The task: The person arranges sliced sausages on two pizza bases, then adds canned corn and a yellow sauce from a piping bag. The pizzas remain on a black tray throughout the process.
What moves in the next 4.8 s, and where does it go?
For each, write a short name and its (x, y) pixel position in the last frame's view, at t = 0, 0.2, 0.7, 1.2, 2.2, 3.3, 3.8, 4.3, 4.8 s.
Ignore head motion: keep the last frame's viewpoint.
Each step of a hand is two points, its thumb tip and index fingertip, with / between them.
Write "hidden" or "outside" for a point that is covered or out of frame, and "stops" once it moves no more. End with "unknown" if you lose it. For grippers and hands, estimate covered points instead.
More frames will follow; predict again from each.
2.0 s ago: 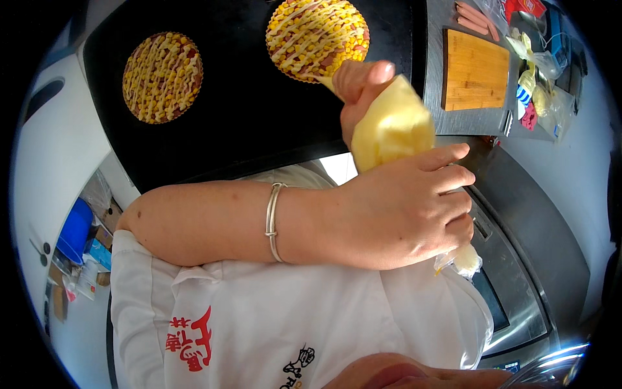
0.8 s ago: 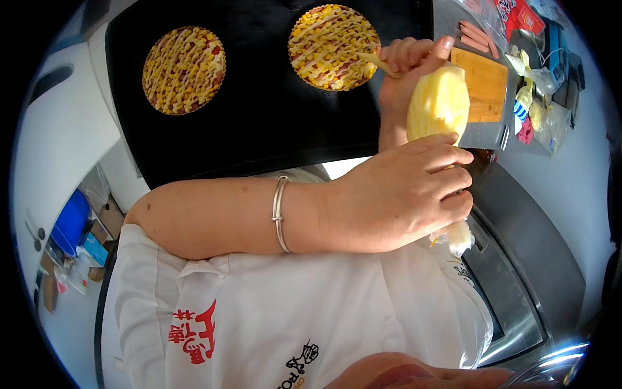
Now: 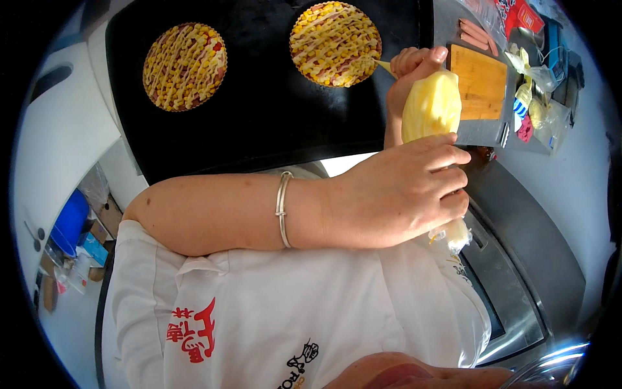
yellow sauce piping bag: (431, 113) (430, 121) (395, 63) (296, 81) (110, 97) outside outside (426, 209) (460, 291)
left hand: (434, 216)/(453, 200) (434, 225)/(457, 210) (405, 182)/(434, 165) (365, 216)/(380, 197) unknown
right hand: (446, 50)/(410, 73) (434, 53)/(400, 77) outside/(374, 16) outside/(279, 38) (70, 121)/(68, 53) unknown

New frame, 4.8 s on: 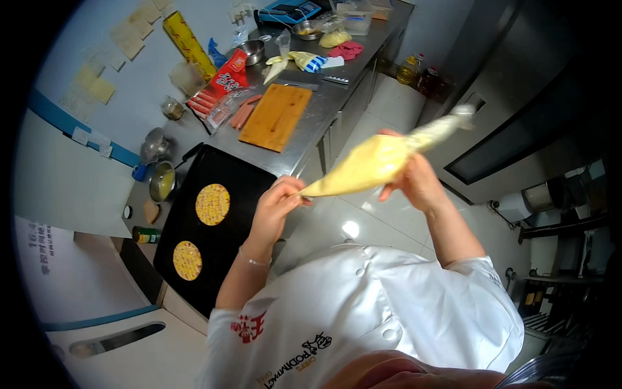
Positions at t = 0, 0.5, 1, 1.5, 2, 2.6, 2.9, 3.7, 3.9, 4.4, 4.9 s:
yellow sauce piping bag: (377, 161) (459, 144) (409, 76) (362, 51) (344, 1) (344, 1) (344, 1) hidden hidden hidden hidden
clear plastic bag of shredded cheese: (334, 35) (334, 35) (334, 35) (334, 35) (334, 35) (329, 32) (322, 26) (252, 105) (256, 114) (257, 121) (237, 133)
left hand: (296, 196)/(299, 203) (397, 147)/(403, 151) (368, 92)/(369, 89) (344, 68)/(339, 62) (338, 64)/(333, 63) (320, 27)/(317, 31) (306, 38)/(310, 35) (257, 126)/(257, 130) (252, 125)/(250, 128) (253, 153)/(248, 156) (238, 188)/(241, 183)
right hand: (409, 160)/(378, 141) (483, 139)/(467, 133) (432, 70)/(429, 83) (362, 36)/(357, 43) (351, 57)/(349, 52) (332, 25)/(330, 29) (335, 19)/(327, 23) (259, 93)/(252, 91) (269, 122)/(269, 125) (265, 128)/(261, 128) (273, 114)/(269, 116)

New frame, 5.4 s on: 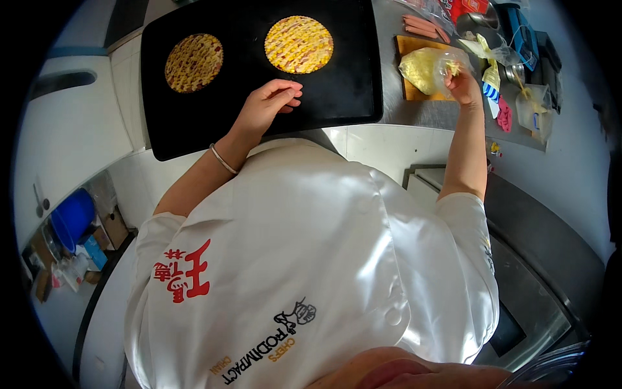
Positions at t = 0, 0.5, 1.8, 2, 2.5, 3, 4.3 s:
handful of shredded cheese: (453, 69) (466, 78) (324, 21) (329, 36) (296, 34) (319, 13) (293, 43)
left hand: (292, 89)/(300, 86) (239, 101)/(244, 98) (239, 106)/(239, 104) stops
right hand: (458, 64)/(452, 60) (468, 69)/(464, 69) (317, 19)/(314, 14) (320, 36)/(322, 33) (289, 41)/(291, 33) (316, 13)/(320, 9) (286, 47)/(285, 44)

